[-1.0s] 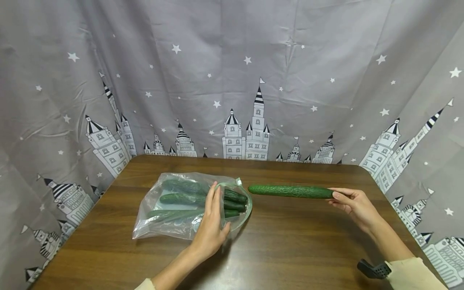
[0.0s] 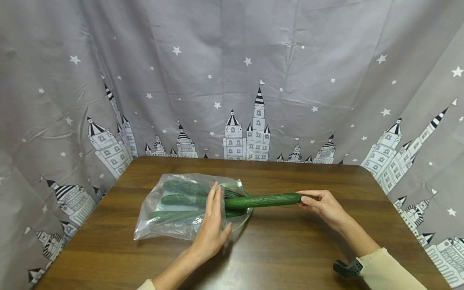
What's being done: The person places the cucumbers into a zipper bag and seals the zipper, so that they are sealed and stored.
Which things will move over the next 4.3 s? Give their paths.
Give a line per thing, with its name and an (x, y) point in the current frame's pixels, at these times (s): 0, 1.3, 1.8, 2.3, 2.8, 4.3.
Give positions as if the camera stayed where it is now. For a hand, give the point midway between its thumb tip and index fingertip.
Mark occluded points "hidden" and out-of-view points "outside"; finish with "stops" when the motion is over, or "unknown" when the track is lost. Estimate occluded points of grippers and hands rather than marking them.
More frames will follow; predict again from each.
long green cucumber: (261, 201) (205, 204) (199, 204) (198, 207) (191, 206) (191, 206)
left hand: (217, 205) (217, 205) (217, 204) (218, 205) (224, 209) (240, 199)
right hand: (288, 196) (233, 195) (223, 202) (226, 204) (243, 199) (253, 185)

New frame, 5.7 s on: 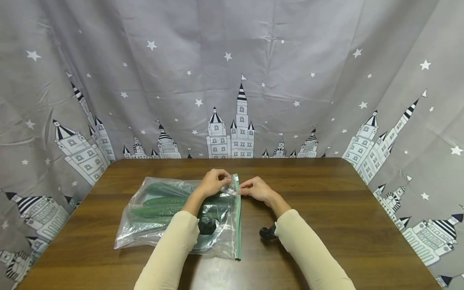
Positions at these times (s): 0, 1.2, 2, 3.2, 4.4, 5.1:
right hand: (229, 191) (226, 179) (226, 187) (227, 200) (229, 211) (229, 220)

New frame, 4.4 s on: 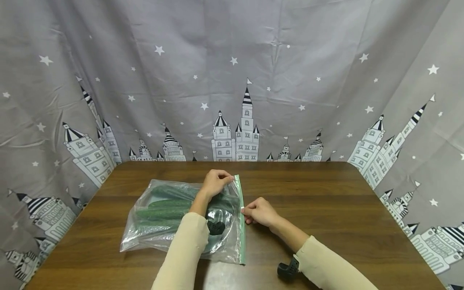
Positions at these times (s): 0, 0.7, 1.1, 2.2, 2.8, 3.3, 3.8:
right hand: (233, 214) (234, 223) (235, 227) (234, 241) (234, 251) (235, 258) (236, 263)

